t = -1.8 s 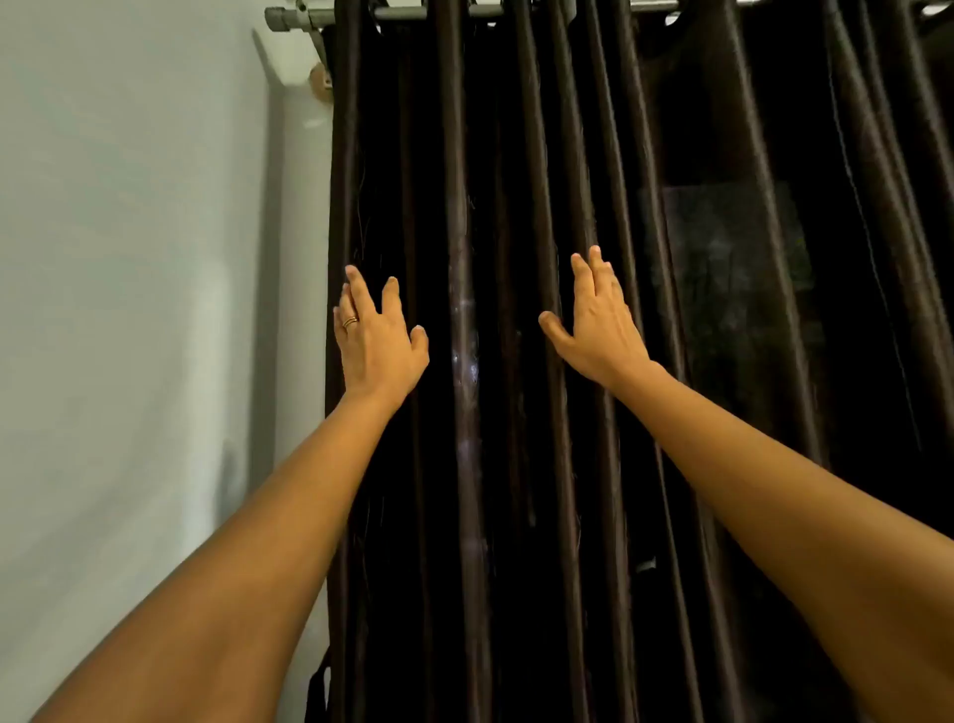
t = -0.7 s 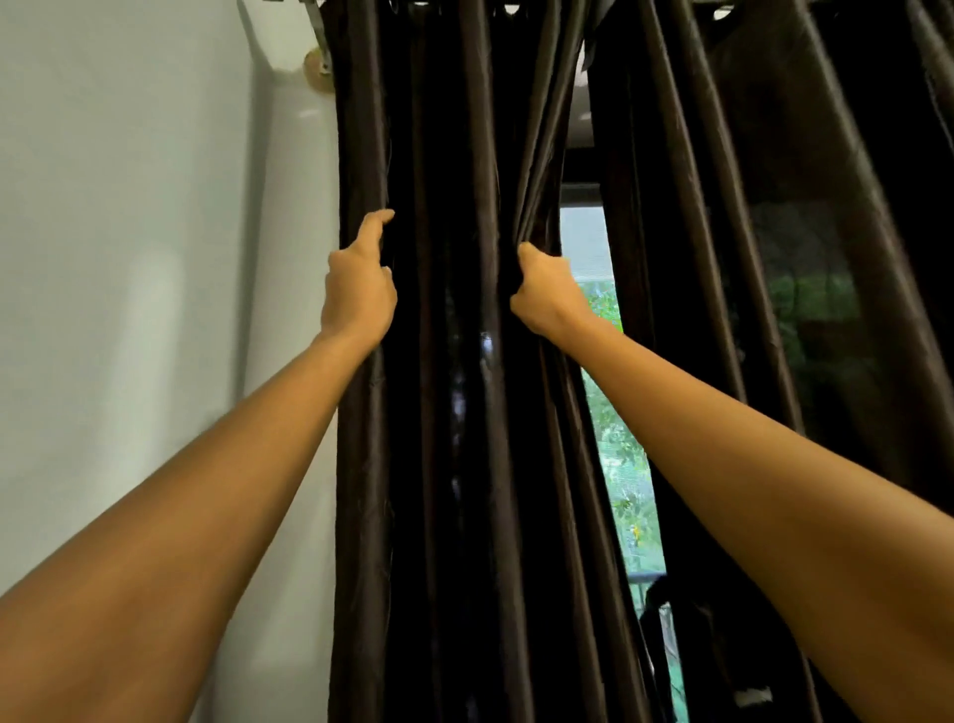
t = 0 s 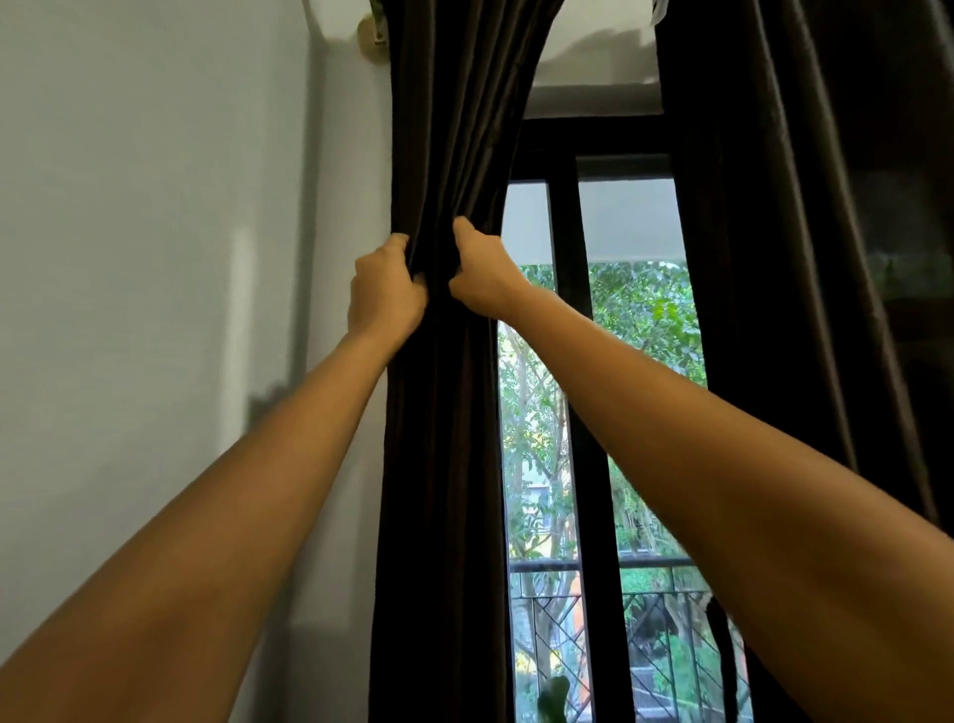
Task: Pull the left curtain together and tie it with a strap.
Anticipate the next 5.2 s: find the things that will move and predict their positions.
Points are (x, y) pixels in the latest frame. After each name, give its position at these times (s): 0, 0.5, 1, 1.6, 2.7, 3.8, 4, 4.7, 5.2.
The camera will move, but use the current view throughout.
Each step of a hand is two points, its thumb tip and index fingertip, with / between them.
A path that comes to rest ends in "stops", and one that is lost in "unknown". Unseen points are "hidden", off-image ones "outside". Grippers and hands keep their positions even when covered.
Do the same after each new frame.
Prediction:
dark brown curtain: (444, 365) (489, 416) (501, 443) (512, 488) (510, 565) (502, 657) (506, 666) (514, 681) (516, 685)
left hand: (419, 262)/(415, 251) (459, 338)/(454, 307) (465, 382)/(436, 321) (472, 501)/(458, 451) (498, 653)/(488, 598) outside outside outside outside
right hand: (456, 277)/(448, 252) (493, 336)/(494, 237) (521, 398)/(513, 336) (543, 531)/(529, 447) (521, 660)/(515, 658) outside outside outside outside

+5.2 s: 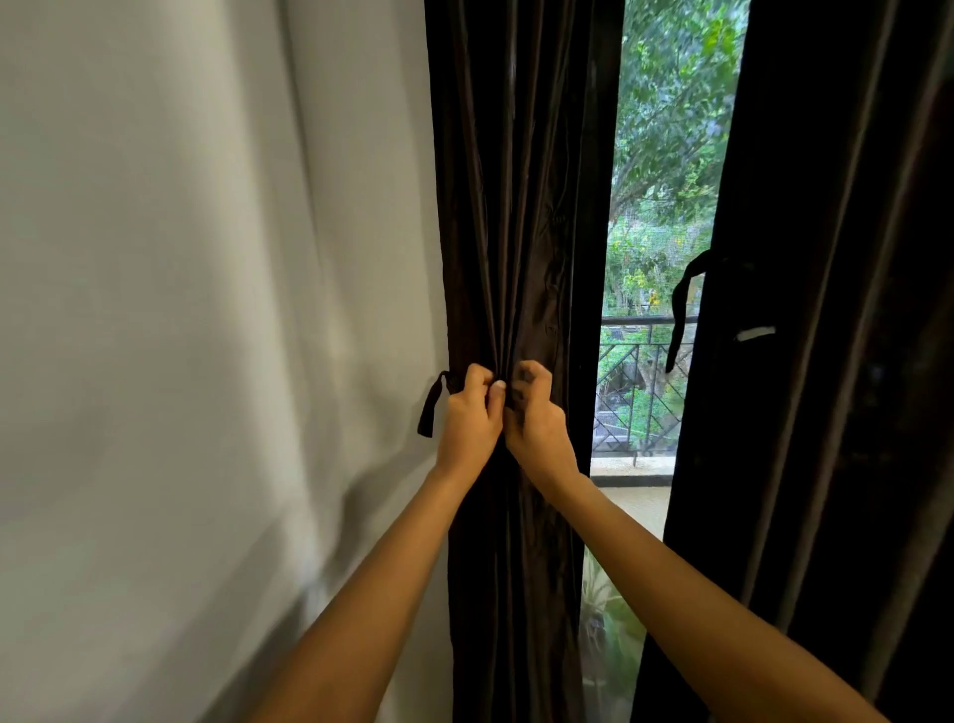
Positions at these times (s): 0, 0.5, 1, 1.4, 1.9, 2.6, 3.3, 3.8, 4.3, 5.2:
dark fabric tie strap: (431, 401) (431, 401) (448, 382) (477, 391) (492, 397) (506, 399) (501, 395) (512, 401) (510, 413) (514, 425)
left hand: (497, 380)/(491, 385) (482, 383)/(497, 388) (468, 371)/(437, 359) (488, 380)/(478, 378) (495, 385)/(484, 372) (508, 383)/(498, 381) (503, 389)/(499, 408) (512, 405)/(511, 385) (502, 424)/(496, 378) (503, 407)/(501, 381)
right hand: (507, 401)/(522, 365) (500, 407)/(508, 377) (526, 416)/(513, 395) (527, 413)/(518, 397) (513, 409)/(508, 391) (509, 411)/(507, 408) (575, 391)/(574, 384) (527, 410)/(521, 391) (520, 426)/(516, 397) (511, 427)/(518, 409)

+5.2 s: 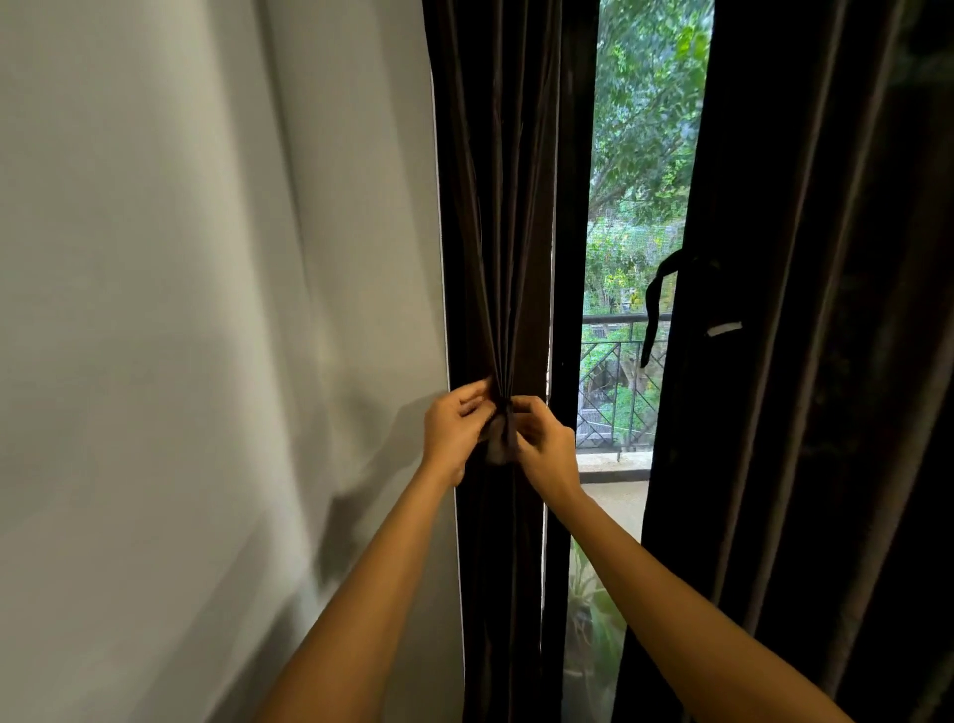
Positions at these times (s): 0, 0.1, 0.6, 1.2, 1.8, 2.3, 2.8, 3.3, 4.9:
dark fabric tie strap: (499, 422) (514, 406) (524, 408) (519, 406) (509, 393) stops
left hand: (489, 405)/(486, 379) (493, 402)/(486, 379) (495, 396)/(463, 405) (490, 396)/(491, 406) (496, 393)/(483, 394) (498, 390)/(500, 389) (497, 385)/(503, 399) (497, 384)/(498, 401) (505, 386)/(504, 395)
right hand: (497, 423)/(503, 406) (502, 411)/(502, 404) (514, 411)/(515, 410) (509, 405)/(514, 410) (516, 394)/(514, 399) (511, 393)/(513, 394) (510, 389)/(511, 386) (513, 387)/(516, 381) (519, 392)/(519, 392)

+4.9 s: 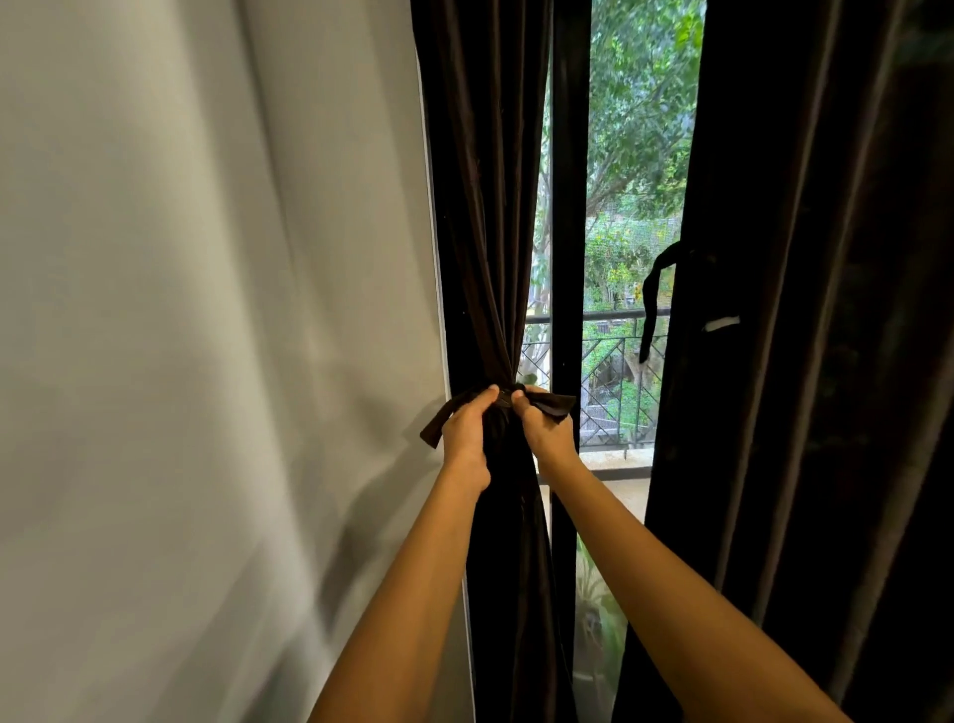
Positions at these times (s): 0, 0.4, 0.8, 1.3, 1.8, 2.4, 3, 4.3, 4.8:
dark fabric tie strap: (505, 397) (500, 398) (504, 397) (510, 397) (509, 394) (507, 396) (514, 402) (501, 417) (504, 413)

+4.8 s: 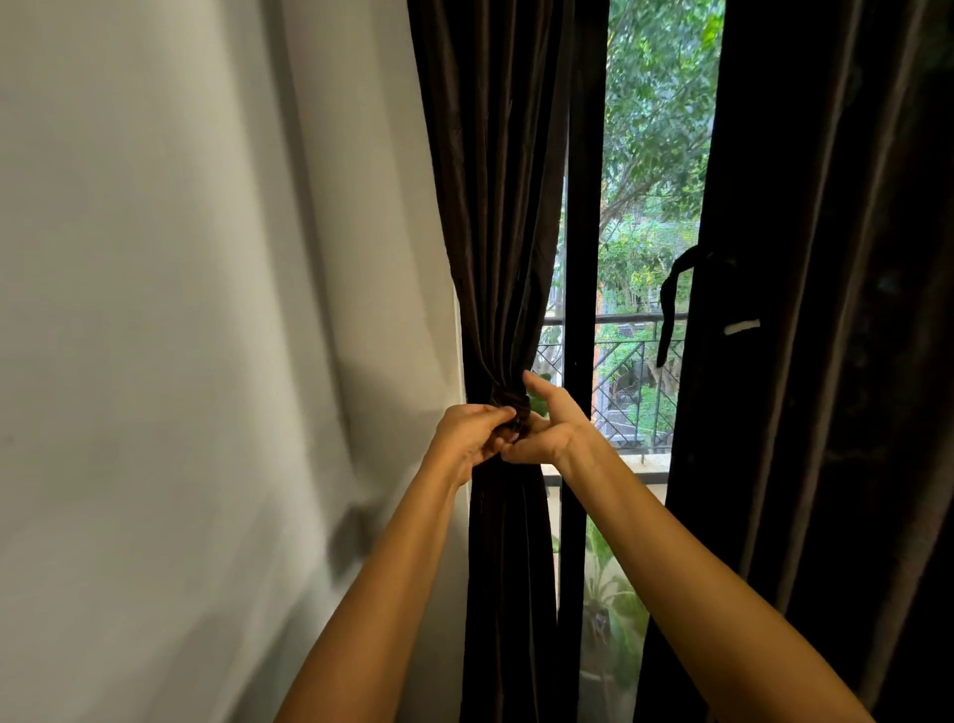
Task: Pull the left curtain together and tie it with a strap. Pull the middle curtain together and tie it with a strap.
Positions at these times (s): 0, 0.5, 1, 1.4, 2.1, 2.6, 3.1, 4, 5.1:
dark brown curtain: (501, 346) (505, 338) (507, 335) (516, 304) (503, 297) outside stops
dark brown curtain: (817, 358) (817, 358) (817, 358) (817, 358) (817, 358) (817, 358) (817, 358) (817, 358) (934, 15)
dark fabric tie strap: (513, 405) (516, 405) (526, 405) (533, 398) (519, 399) (512, 387) (505, 375) stops
left hand: (514, 412)/(516, 417) (524, 383)/(505, 375) (527, 375)/(520, 374) (503, 376)/(519, 378) (505, 370)/(516, 370) (581, 343)/(572, 323) (688, 314)/(671, 307) (814, 198)/(745, 182) outside
right hand: (512, 375)/(505, 400) (519, 381)/(508, 391) (524, 399)/(523, 408) (535, 416)/(549, 419) (518, 436)/(523, 444) (554, 425)/(559, 413) (675, 364)/(683, 352) (877, 235)/(883, 218) outside

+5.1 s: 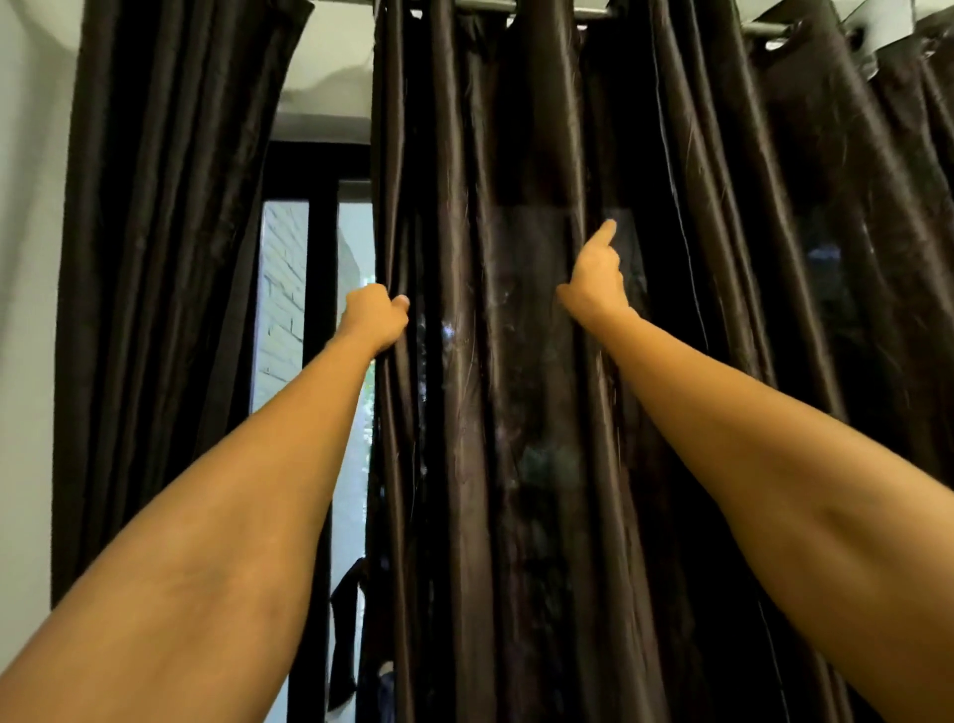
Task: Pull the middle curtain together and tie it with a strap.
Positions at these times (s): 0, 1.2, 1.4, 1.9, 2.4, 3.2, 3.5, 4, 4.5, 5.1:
dark brown curtain: (507, 373) (482, 368) (477, 365) (320, 359) (407, 430) (406, 536) (408, 555) (421, 558) (417, 552) (413, 556)
left hand: (402, 294)/(379, 307) (379, 297)/(370, 313) (375, 324)/(370, 333) (273, 315)/(278, 318) (356, 366)/(342, 381) (382, 516)/(358, 529) (381, 555)/(363, 548) (391, 545)/(361, 588) (364, 573)/(341, 545) (380, 580)/(377, 557)
right hand: (563, 287)/(608, 230) (555, 291)/(579, 264) (557, 295)/(562, 276) (306, 254)/(303, 234) (443, 325)/(434, 314) (419, 555)/(414, 557) (379, 594)/(396, 589) (413, 590)/(423, 580) (445, 604)/(450, 591) (396, 629)/(396, 600)

